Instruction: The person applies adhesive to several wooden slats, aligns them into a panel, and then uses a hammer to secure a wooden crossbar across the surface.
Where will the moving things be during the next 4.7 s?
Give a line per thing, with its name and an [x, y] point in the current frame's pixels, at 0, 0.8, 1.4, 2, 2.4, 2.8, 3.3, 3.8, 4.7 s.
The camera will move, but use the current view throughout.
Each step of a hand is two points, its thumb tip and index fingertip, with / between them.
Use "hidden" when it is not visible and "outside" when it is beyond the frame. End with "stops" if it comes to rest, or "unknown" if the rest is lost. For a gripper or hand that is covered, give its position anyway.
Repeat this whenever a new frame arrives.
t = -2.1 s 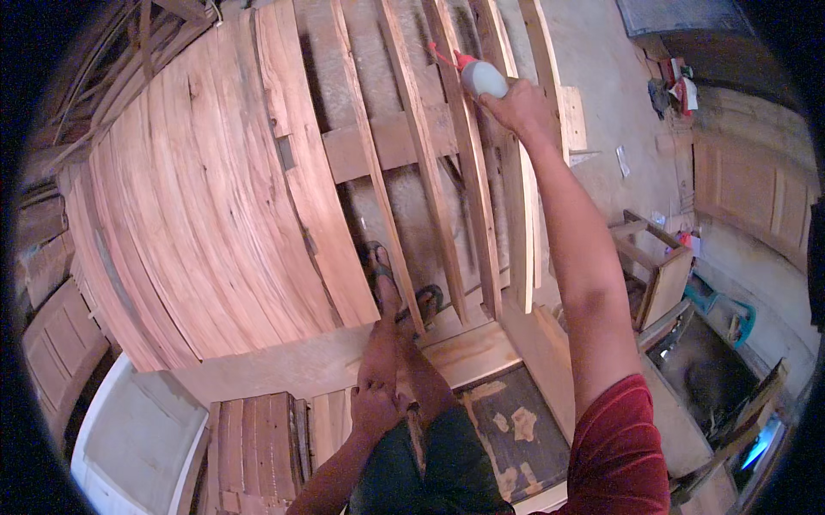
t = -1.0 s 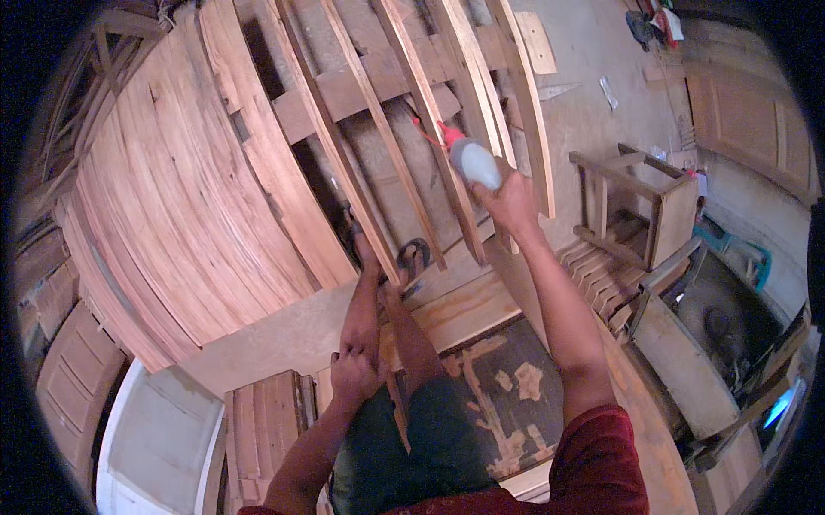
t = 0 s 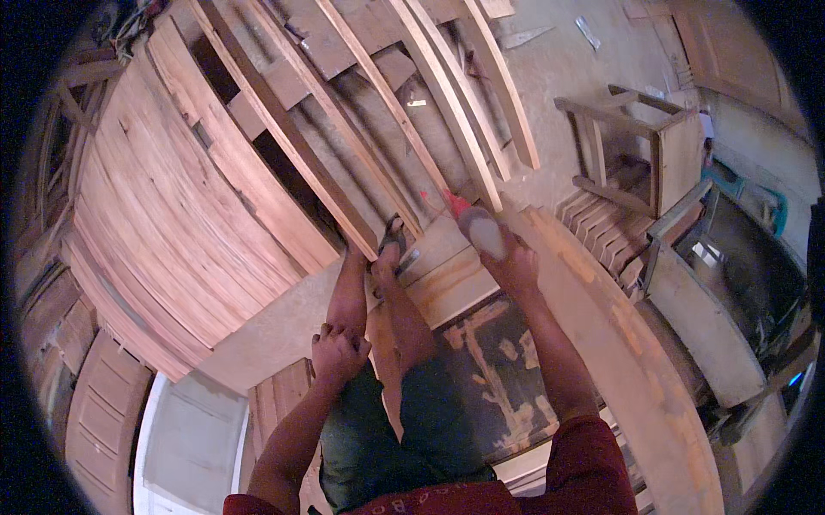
white glue bottle with red nozzle: [481, 230] [493, 264] [471, 96] outside outside outside outside outside [424, 13]
left hand: [362, 343]/[348, 342] [359, 341]/[344, 338] [365, 332]/[349, 335] [356, 326]/[346, 327] [347, 327]/[336, 325] [345, 331]/[335, 331] [347, 326]/[337, 326] [352, 333]/[340, 331] [371, 340]/[350, 339]
right hand: [482, 253]/[500, 222] [493, 289]/[513, 265] [465, 126]/[487, 104] outside outside outside outside outside [422, 29]/[462, 27]

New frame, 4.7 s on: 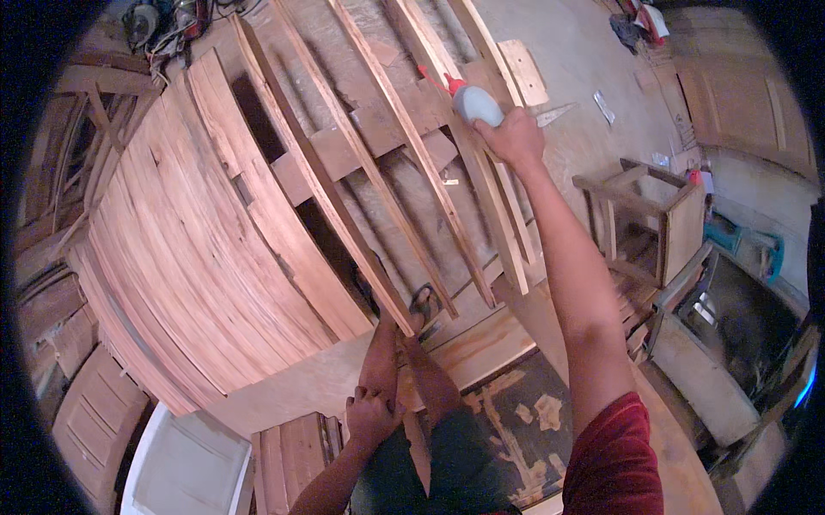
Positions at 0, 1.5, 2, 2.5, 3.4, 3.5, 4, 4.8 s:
white glue bottle with red nozzle: [476, 104] [530, 268] [533, 303] [531, 319] [525, 175] [501, 106] outside outside
left hand: [403, 407]/[382, 405] [400, 406]/[381, 406] [396, 405]/[379, 404] [395, 405]/[379, 404] [393, 398]/[376, 397] stops
right hand: [474, 123]/[507, 121] [528, 286]/[543, 262] [530, 322]/[547, 301] [529, 339]/[546, 321] [526, 196]/[525, 182] [503, 117]/[505, 113] outside/[471, 7] outside

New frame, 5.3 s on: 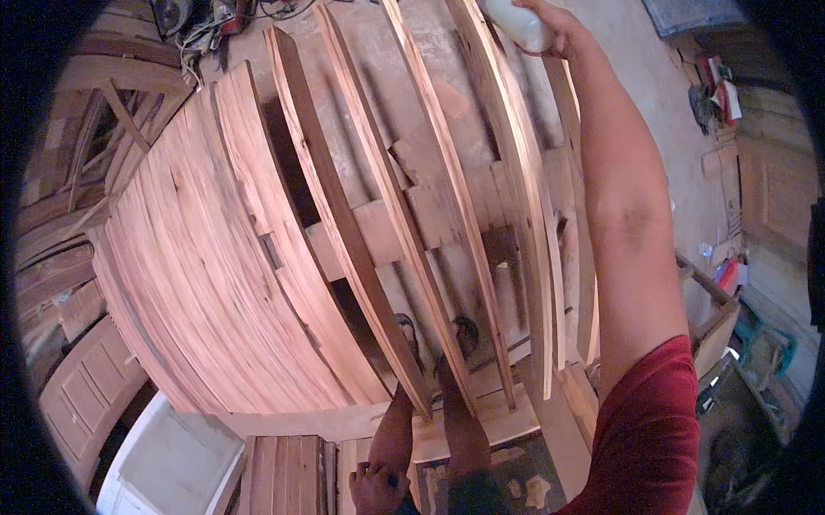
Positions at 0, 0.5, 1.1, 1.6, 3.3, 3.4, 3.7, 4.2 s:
white glue bottle with red nozzle: [513, 22] [530, 63] [550, 128] [566, 201] [566, 390] [567, 391] [563, 401] [563, 408]
right hand: [514, 1]/[515, 11] [533, 43]/[538, 57] [560, 117]/[560, 128] [581, 197]/[578, 201] [574, 394]/[569, 388] [574, 395]/[570, 390] [571, 404]/[568, 400] [574, 415]/[571, 406]

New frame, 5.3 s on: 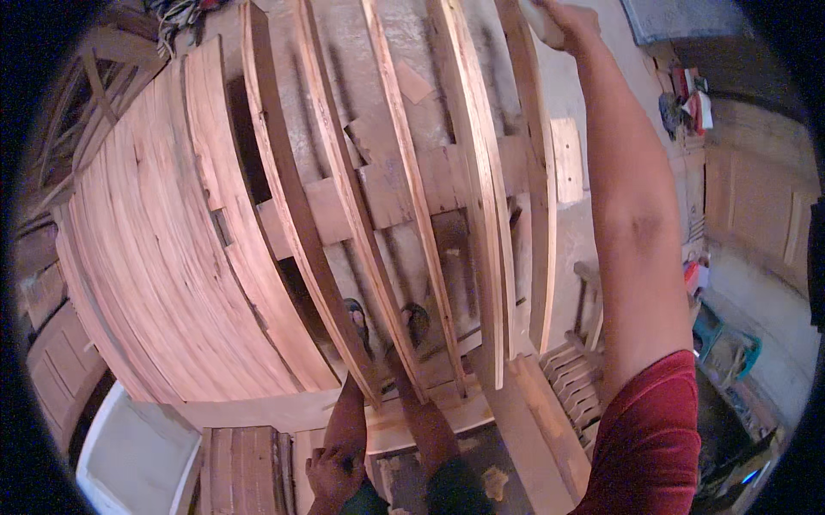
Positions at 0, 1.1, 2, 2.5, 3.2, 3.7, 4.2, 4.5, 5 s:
white glue bottle with red nozzle: [539, 18] [544, 38] [555, 158] [561, 225] [558, 314] [547, 358] [541, 374] [541, 388] [536, 389]
left hand: [358, 462]/[347, 460] [357, 463]/[343, 460] [360, 457]/[342, 457] [356, 453]/[338, 454] [352, 451]/[337, 449] [349, 449]/[334, 445] [345, 446]/[327, 441] [344, 444]/[327, 438] [340, 440]/[321, 436]
right hand: [535, 2]/[557, 17] [540, 34]/[558, 42] [565, 162]/[581, 163] [567, 235]/[576, 231] [561, 326]/[569, 314] [547, 367]/[557, 355] [543, 386]/[554, 374] [541, 398]/[551, 385] [534, 402]/[533, 394]

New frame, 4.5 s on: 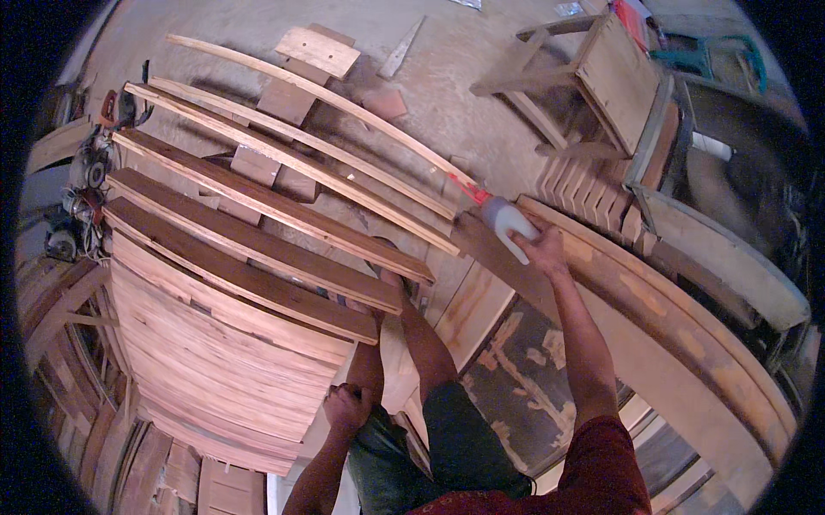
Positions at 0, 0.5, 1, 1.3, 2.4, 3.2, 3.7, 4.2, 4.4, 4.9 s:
white glue bottle with red nozzle: [508, 225] [511, 228] [568, 123] [529, 127] [284, 329] [422, 296] [545, 186] [516, 173] [499, 189] [499, 189]
left hand: [366, 390]/[357, 393] [361, 388]/[351, 394] [359, 387]/[350, 390] [392, 356]/[378, 330] [327, 326]/[263, 288] [420, 319]/[392, 263] [487, 316]/[462, 280] [368, 420]/[361, 414] [383, 423]/[375, 418] [403, 431]/[399, 429]
right hand: [511, 235]/[522, 214] [514, 244]/[517, 234] [528, 137]/[551, 123] [490, 155]/[517, 121] [340, 338]/[329, 309] [491, 308]/[488, 286] [558, 204]/[556, 210] [517, 172]/[519, 176] [514, 198]/[520, 198] [378, 296]/[382, 285]

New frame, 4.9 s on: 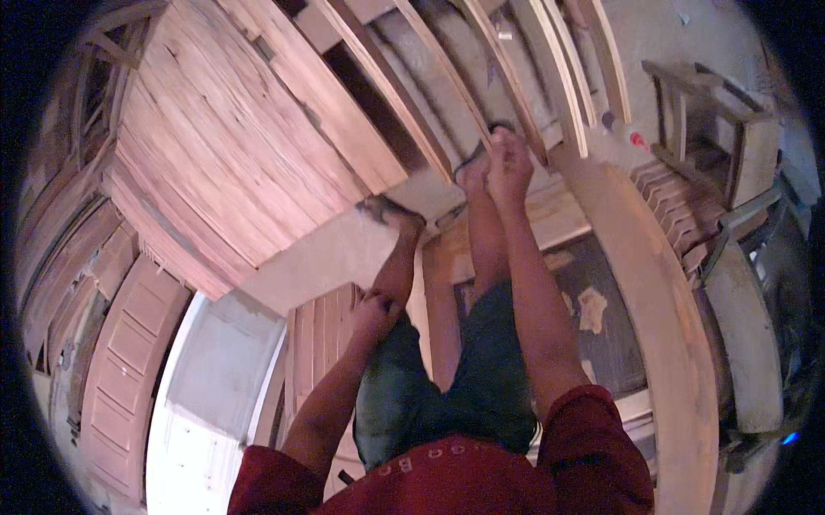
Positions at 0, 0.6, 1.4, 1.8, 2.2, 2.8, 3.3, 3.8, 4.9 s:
long wooden slat: [355, 45] [350, 16] [339, 23] [352, 48] [350, 54] [333, 36] stops
long wooden slat: [425, 36] [425, 36] [425, 36] [425, 36] [425, 36] [425, 36] outside outside [385, 20]
right hand: [497, 137]/[499, 133] [411, 84]/[400, 105] [389, 75]/[421, 77] [385, 79]/[417, 79] [379, 84]/[408, 84] [381, 90]/[402, 79] [471, 74]/[469, 88] [458, 68]/[464, 86] [439, 62]/[461, 68]

